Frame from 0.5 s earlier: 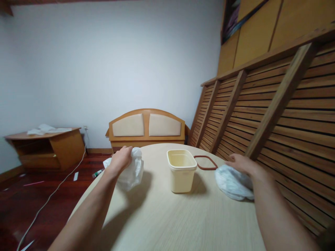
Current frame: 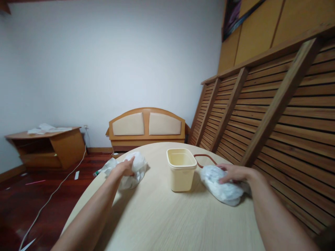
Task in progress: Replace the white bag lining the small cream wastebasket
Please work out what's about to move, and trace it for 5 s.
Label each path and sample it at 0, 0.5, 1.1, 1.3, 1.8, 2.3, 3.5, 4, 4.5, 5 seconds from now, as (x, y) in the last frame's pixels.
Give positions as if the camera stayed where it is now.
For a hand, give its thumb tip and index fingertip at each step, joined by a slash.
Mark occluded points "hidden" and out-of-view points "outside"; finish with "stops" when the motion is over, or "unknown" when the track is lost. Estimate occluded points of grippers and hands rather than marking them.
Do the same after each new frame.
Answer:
empty white plastic bag: (130, 171) (119, 173) stops
white plastic bag with trash: (222, 185) (214, 185) hidden (182, 205) (180, 202) (194, 194) (182, 195) (178, 195) (181, 201) (186, 203)
left hand: (134, 178)/(135, 156) (151, 151)/(144, 139) (193, 176)/(189, 162) (186, 166)/(183, 167) (176, 157)/(169, 156) (176, 156)/(168, 156) (171, 149)/(168, 148) (177, 159)/(172, 145) (181, 155)/(176, 151) (181, 159)/(178, 149)
right hand: (222, 183)/(215, 172) (225, 181)/(222, 175) (199, 175)/(190, 158) (190, 171)/(184, 155) (175, 170)/(175, 153) (182, 161)/(178, 156) (189, 143)/(195, 141) (180, 156)/(182, 132) (173, 166)/(177, 133) (187, 147)/(178, 140)

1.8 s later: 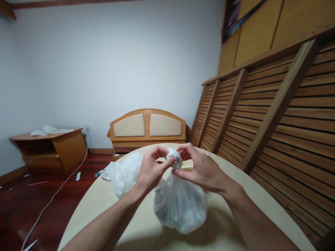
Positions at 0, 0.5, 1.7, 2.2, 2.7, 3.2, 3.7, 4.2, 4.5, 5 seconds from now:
white plastic bag with trash: (180, 199) (192, 190) (181, 192) (177, 192) (179, 197) (185, 199) (178, 192) (164, 181) (164, 183) (177, 118)
left hand: (176, 157)/(169, 156) (176, 156)/(168, 156) (171, 149)/(169, 148) (177, 159)/(172, 145) (181, 155)/(176, 151) (181, 159)/(178, 150) (171, 152)/(170, 146) (166, 155)/(163, 149) (167, 160)/(164, 151) (167, 113)/(163, 106)
right hand: (175, 170)/(175, 153) (182, 161)/(178, 156) (189, 144)/(194, 141) (180, 156)/(182, 133) (173, 166)/(177, 134) (187, 147)/(178, 141) (191, 138)/(185, 135) (169, 197)/(166, 173) (165, 201)/(165, 188) unknown

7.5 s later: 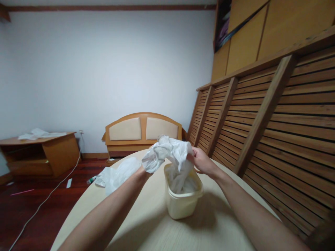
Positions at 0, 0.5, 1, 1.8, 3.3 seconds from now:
white plastic bag with trash: (174, 159) (185, 152) (183, 165) (184, 159) (194, 203)
right hand: (180, 157)/(176, 156) (192, 141)/(186, 143) (191, 153)/(192, 156) (190, 163)/(185, 145) (205, 175)/(198, 170)

